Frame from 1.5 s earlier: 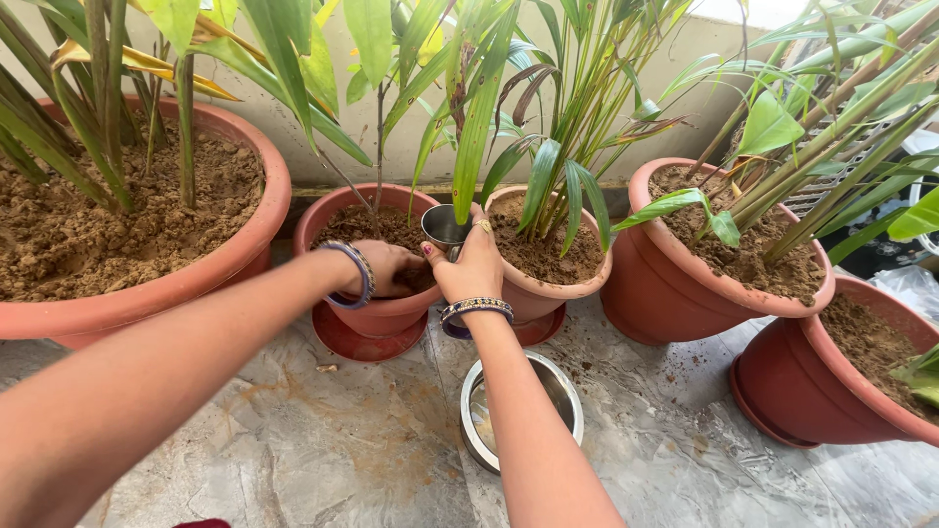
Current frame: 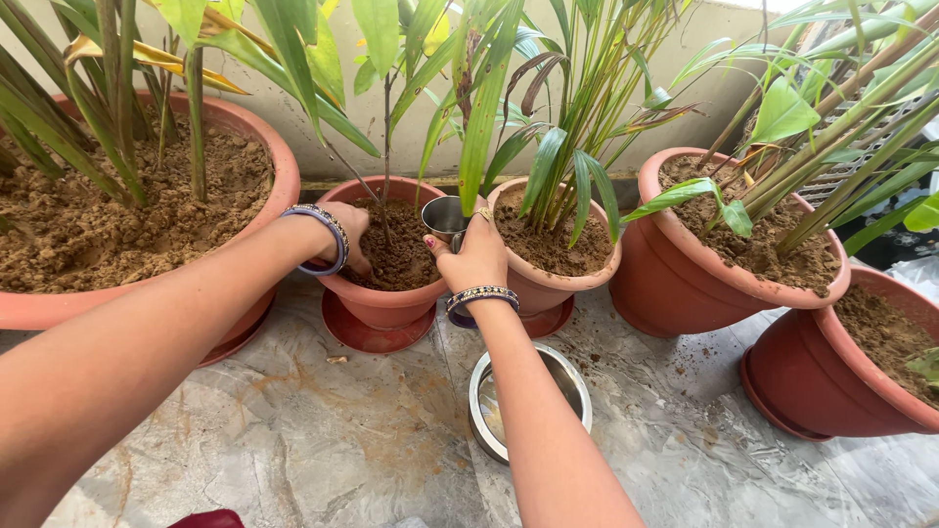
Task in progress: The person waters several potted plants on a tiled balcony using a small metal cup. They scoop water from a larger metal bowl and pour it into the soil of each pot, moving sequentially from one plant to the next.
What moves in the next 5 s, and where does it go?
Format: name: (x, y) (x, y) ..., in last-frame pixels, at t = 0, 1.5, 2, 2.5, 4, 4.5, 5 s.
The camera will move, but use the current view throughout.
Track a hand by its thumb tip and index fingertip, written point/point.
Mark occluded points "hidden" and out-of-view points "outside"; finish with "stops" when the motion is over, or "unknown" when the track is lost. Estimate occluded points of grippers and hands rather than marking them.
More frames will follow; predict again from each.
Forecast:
small steel cup: (446, 223) (441, 220) (444, 220) (446, 220) (362, 217) (363, 228) (354, 229)
left hand: (363, 275)/(362, 241) (357, 244)/(360, 236) (388, 277)/(392, 246) (385, 259)/(390, 250) (373, 254)/(363, 199) (373, 264)/(352, 211) (372, 262)/(344, 196)
right hand: (430, 240)/(471, 199) (424, 237)/(463, 198) (426, 237)/(466, 207) (428, 236)/(468, 203) (389, 270)/(414, 231) (417, 263)/(417, 261) (387, 275)/(406, 242)

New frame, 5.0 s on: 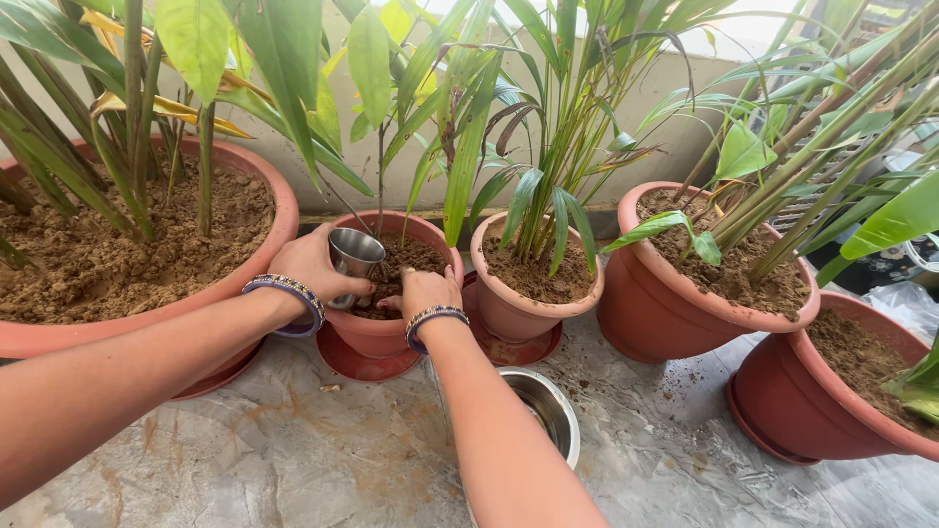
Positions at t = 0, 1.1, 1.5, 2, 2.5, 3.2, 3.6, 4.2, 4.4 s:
small steel cup: (352, 260) (348, 268) (344, 273) stops
left hand: (369, 291)/(343, 229) (359, 303)/(335, 240) (357, 308)/(335, 242) (355, 311)/(328, 251) (355, 314)/(324, 258) stops
right hand: (384, 303)/(401, 271) (410, 283)/(407, 285) (404, 285)/(403, 277) (392, 311)/(393, 262) (411, 261)/(400, 256) (420, 275)/(416, 274) (391, 282)/(409, 244) (413, 278)/(405, 269) (395, 279)/(398, 254)

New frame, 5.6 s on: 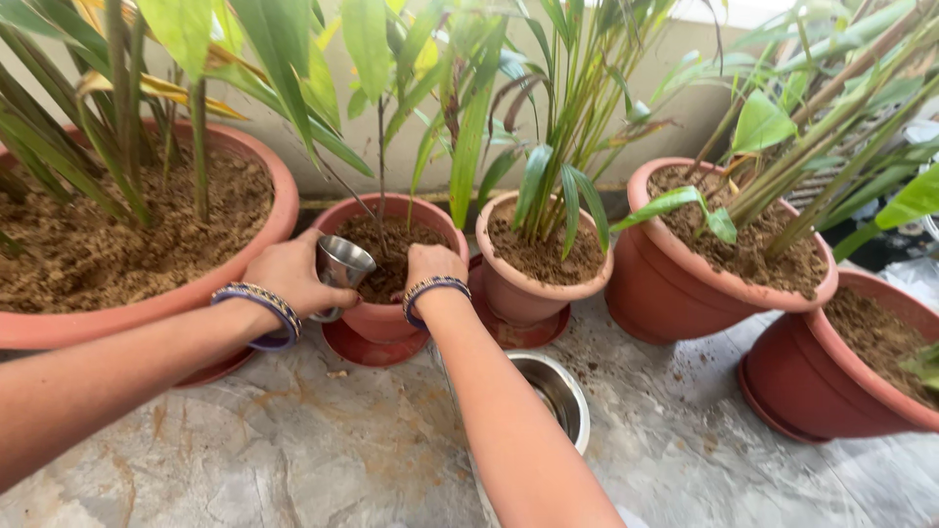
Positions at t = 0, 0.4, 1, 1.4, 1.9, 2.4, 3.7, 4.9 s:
small steel cup: (342, 265) (341, 268) (343, 269) (343, 265) (324, 235) (234, 220) (104, 196) (120, 199)
left hand: (352, 302)/(322, 247) (353, 306)/(322, 246) (354, 305)/(322, 250) (358, 298)/(325, 245) (335, 269)/(304, 204) (158, 229)/(113, 196) (108, 240)/(96, 225) (96, 264)/(77, 247)
right hand: (399, 295)/(417, 267) (421, 260)/(419, 252) (402, 242)/(400, 236) (386, 246)/(389, 228) (315, 252)/(331, 212) (204, 218)/(231, 188) (75, 239)/(115, 160) (69, 225)/(144, 163)

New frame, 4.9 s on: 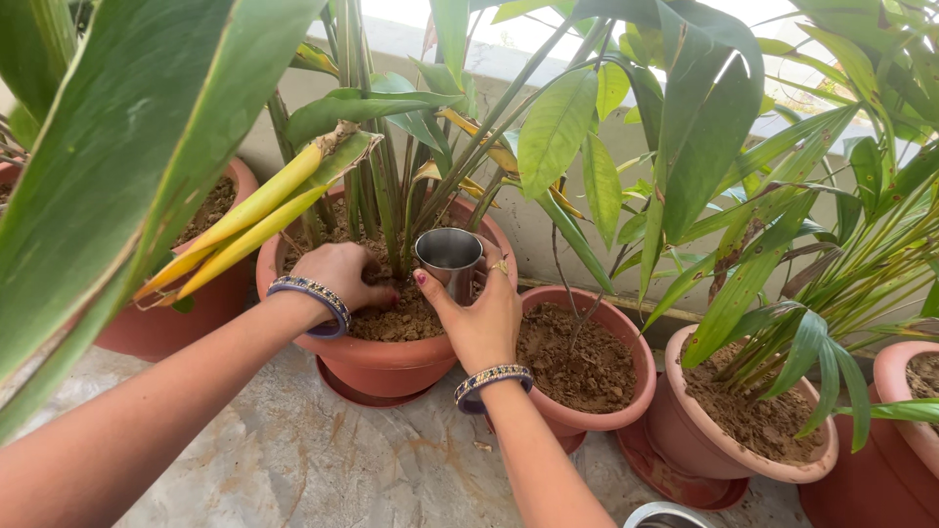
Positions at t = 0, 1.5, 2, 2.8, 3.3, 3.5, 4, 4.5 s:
small steel cup: (448, 264) (458, 267) (460, 260) (468, 262) (468, 258) (462, 259) (452, 263) (449, 269)
left hand: (389, 295)/(378, 277) (380, 314)/(400, 293) (376, 316)/(379, 253) (381, 292)/(391, 274) (385, 331)/(422, 302) (369, 311)/(400, 307) (348, 328)/(383, 290) (342, 283)/(377, 266)
right hand: (416, 276)/(467, 240) (431, 274)/(476, 250) (433, 268)/(477, 245) (449, 265)/(480, 236) (441, 268)/(478, 247) (436, 270)/(477, 252) (428, 278)/(476, 243) (427, 285)/(467, 245)

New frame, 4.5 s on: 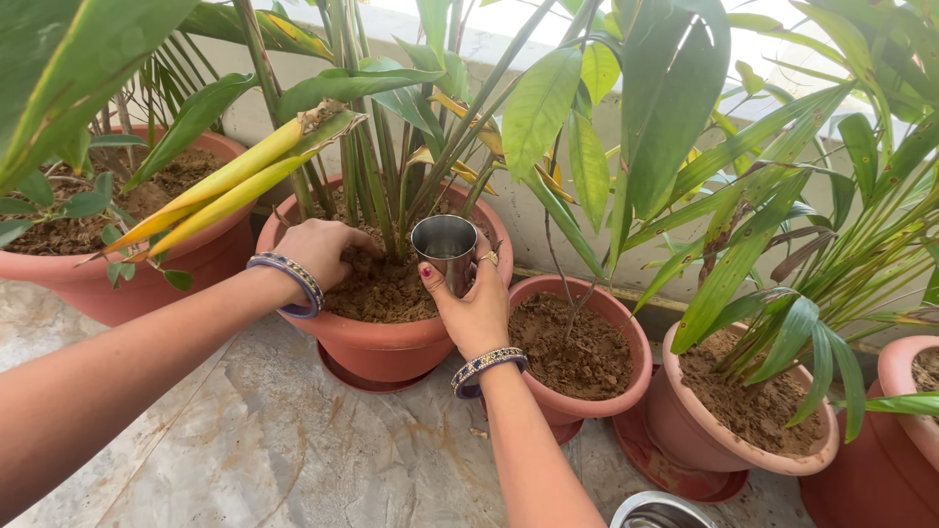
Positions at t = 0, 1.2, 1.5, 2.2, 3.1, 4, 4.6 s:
small steel cup: (445, 252) (453, 246) (476, 247) (470, 250) (466, 251) stops
left hand: (342, 266)/(376, 251) (373, 289)/(381, 261) (407, 266)/(425, 254) (370, 278)/(402, 281) (383, 312)/(412, 297) (351, 294)/(375, 289) (347, 313)/(358, 257)
right hand: (422, 267)/(463, 229) (431, 261)/(467, 226) (453, 255)/(480, 231) (450, 260)/(482, 233) (445, 264)/(477, 235) (441, 271)/(476, 235) (441, 270)/(475, 235)

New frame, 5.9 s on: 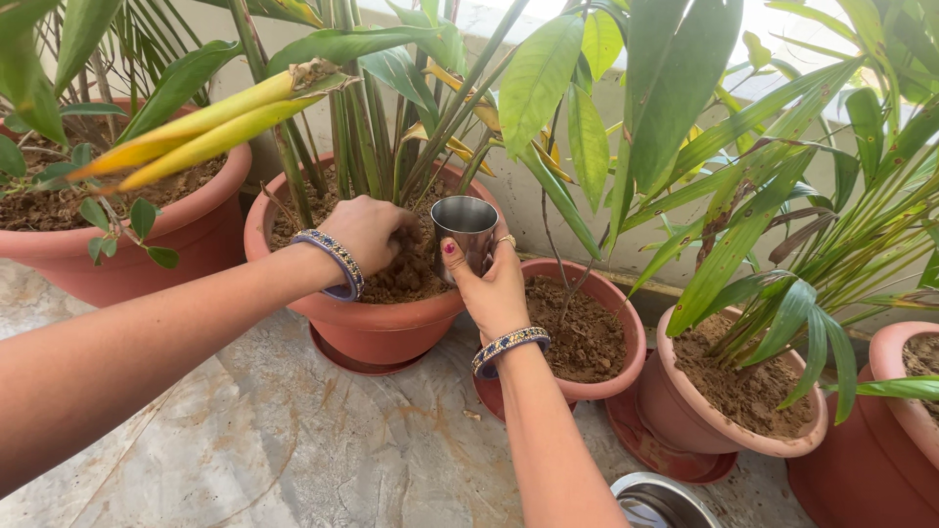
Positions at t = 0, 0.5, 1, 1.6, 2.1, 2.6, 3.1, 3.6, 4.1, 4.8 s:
small steel cup: (464, 233) (462, 238) (461, 235) (461, 236) (459, 236) (459, 234) (478, 237) (499, 271) (494, 276) (492, 279)
left hand: (393, 246)/(413, 236) (388, 299)/(414, 278) (410, 285)/(432, 262) (346, 251)/(357, 253) (389, 277)/(369, 232) (371, 263)/(387, 242) (415, 280)/(429, 255) (385, 287)/(407, 275) (431, 281)/(449, 253) (378, 248)/(423, 250)
right hand: (442, 243)/(468, 221) (443, 248)/(469, 219) (441, 249)/(469, 219) (442, 248)/(468, 224) (439, 248)/(468, 217) (439, 246)/(468, 217) (456, 244)/(481, 219) (490, 273)/(506, 247) (487, 280)/(503, 250) (486, 280)/(501, 251)

